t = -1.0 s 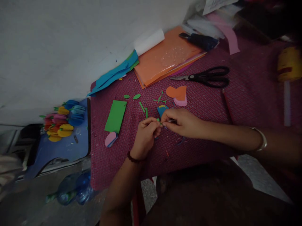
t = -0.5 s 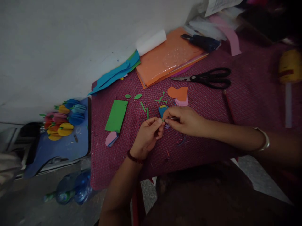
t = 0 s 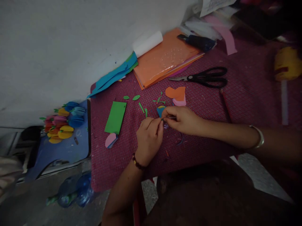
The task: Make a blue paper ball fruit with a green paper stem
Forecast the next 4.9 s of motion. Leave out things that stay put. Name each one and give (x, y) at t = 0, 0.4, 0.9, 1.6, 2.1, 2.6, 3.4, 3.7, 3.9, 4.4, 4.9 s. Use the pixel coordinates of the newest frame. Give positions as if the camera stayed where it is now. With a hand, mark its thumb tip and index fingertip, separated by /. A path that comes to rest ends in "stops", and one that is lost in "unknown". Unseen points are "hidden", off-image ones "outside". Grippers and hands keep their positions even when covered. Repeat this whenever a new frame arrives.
thin white plastic pick: (165, 121) (165, 120) (168, 121) hidden hidden hidden (162, 119) (163, 118) (161, 118) (161, 119) (167, 107)
left hand: (162, 123)/(163, 121) (162, 123)/(161, 127) (164, 124)/(161, 127) (162, 122)/(160, 126) (164, 125)/(166, 128) (161, 121)/(161, 126) (160, 121)/(160, 115) (156, 123)/(161, 115) (156, 121)/(159, 117) (159, 119)/(160, 124) (158, 123)/(155, 125)
right hand: (166, 119)/(165, 121) (167, 121)/(164, 122) (164, 124)/(165, 125) (165, 123)/(167, 123) (163, 121)/(167, 121) (166, 121)/(167, 122) (163, 120)/(163, 122) (164, 120)/(161, 120) (164, 119)/(160, 120) (166, 118)/(165, 121) (170, 107)/(170, 109)

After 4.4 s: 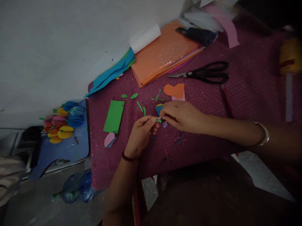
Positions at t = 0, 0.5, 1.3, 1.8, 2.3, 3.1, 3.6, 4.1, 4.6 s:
thin white plastic pick: (159, 118) (165, 105) (170, 112) (169, 114) (170, 111) (169, 114) (170, 121) (171, 118) (172, 116)
left hand: (158, 118)/(159, 123) (157, 122)/(154, 124) (157, 118)/(160, 116) (158, 121)/(161, 117) (159, 120)/(162, 117) (158, 119)/(160, 118) (165, 128)/(162, 131) (165, 127)/(160, 119) (155, 120)/(154, 120)
right hand: (164, 117)/(163, 120) (168, 105)/(168, 107) (159, 119)/(163, 120) (162, 118)/(164, 122) (162, 117)/(166, 120) (164, 118)/(166, 121) (166, 128)/(169, 130) (168, 123)/(172, 125) (169, 122)/(172, 124)

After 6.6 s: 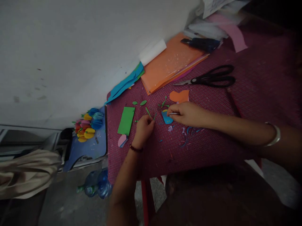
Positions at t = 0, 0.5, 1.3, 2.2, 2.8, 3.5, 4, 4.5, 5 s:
green paper strip: (154, 118) (172, 127) (155, 127) (157, 126) (154, 127) (154, 128) (154, 129) (155, 133) (160, 131)
thin white plastic pick: (174, 113) (174, 114) (169, 112) (168, 116) (166, 115) (165, 117) hidden hidden hidden
left hand: (153, 122)/(153, 124) (173, 124)/(171, 124) (163, 120)/(162, 121) (166, 122)/(165, 119) (162, 119)/(161, 120) (164, 120)/(164, 121) (162, 122)/(162, 122) (164, 124)/(164, 125) (166, 123)/(166, 126)
right hand: (170, 116)/(169, 118) (169, 118)/(171, 120) (168, 111)/(170, 117) (165, 118)/(166, 117) (165, 117)/(167, 117) (163, 118)/(164, 117) (167, 119)/(163, 121) (169, 122)/(164, 126) (169, 123)/(170, 124)

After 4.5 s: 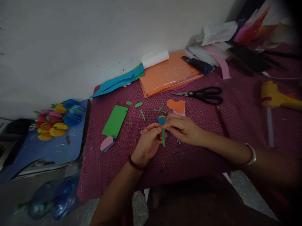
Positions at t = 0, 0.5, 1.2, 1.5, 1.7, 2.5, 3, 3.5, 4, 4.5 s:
left hand: (164, 129)/(162, 131) (165, 129)/(164, 132) (166, 132)/(163, 134) (164, 132)/(163, 134) (164, 133)/(163, 135) (163, 131)/(163, 135) (161, 129)/(163, 134) (166, 131)/(166, 136) stops
right hand: (168, 128)/(163, 131) (168, 129)/(169, 130) (169, 130)/(166, 134) (168, 132)/(169, 133) (170, 132)/(170, 134) (168, 131)/(165, 133) (168, 128)/(169, 131) (170, 128)/(167, 131) (168, 126)/(167, 127) (169, 129)/(169, 129)

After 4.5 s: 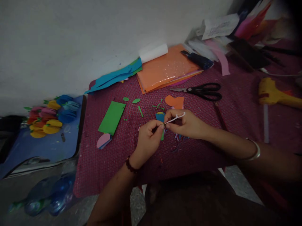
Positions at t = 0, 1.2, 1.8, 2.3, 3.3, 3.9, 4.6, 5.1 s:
green paper strip: (163, 134) (163, 138) (163, 127) (166, 135) (166, 130) (168, 133) stops
thin white plastic pick: (175, 119) (179, 133) (170, 128) hidden hidden hidden hidden hidden
left hand: (165, 126)/(165, 131) (163, 129)/(162, 134) (161, 127)/(162, 131) (165, 127)/(164, 131) (163, 130)/(165, 133) (164, 129)/(164, 133) (161, 128)/(163, 122) (163, 127)/(166, 133)
right hand: (167, 126)/(168, 125) (168, 130)/(169, 133) (166, 124)/(167, 124) (169, 127)/(169, 129) stops

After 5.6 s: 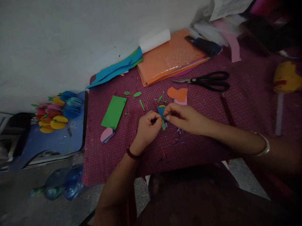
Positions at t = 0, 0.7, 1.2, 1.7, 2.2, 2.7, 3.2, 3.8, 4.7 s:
left hand: (161, 119)/(162, 124) (165, 122)/(165, 127) (165, 124)/(163, 129) (164, 122)/(163, 129) (163, 122)/(163, 127) (159, 119)/(159, 124) (168, 122)/(166, 124) (164, 118)/(164, 123) (165, 119)/(165, 125)
right hand: (167, 119)/(166, 119) (170, 121)/(171, 123) (170, 122)/(169, 123) (170, 121)/(170, 124) (165, 123)/(167, 124) (168, 117)/(168, 121) (170, 119)/(170, 120) (170, 120)/(169, 124) (172, 122)/(173, 125)

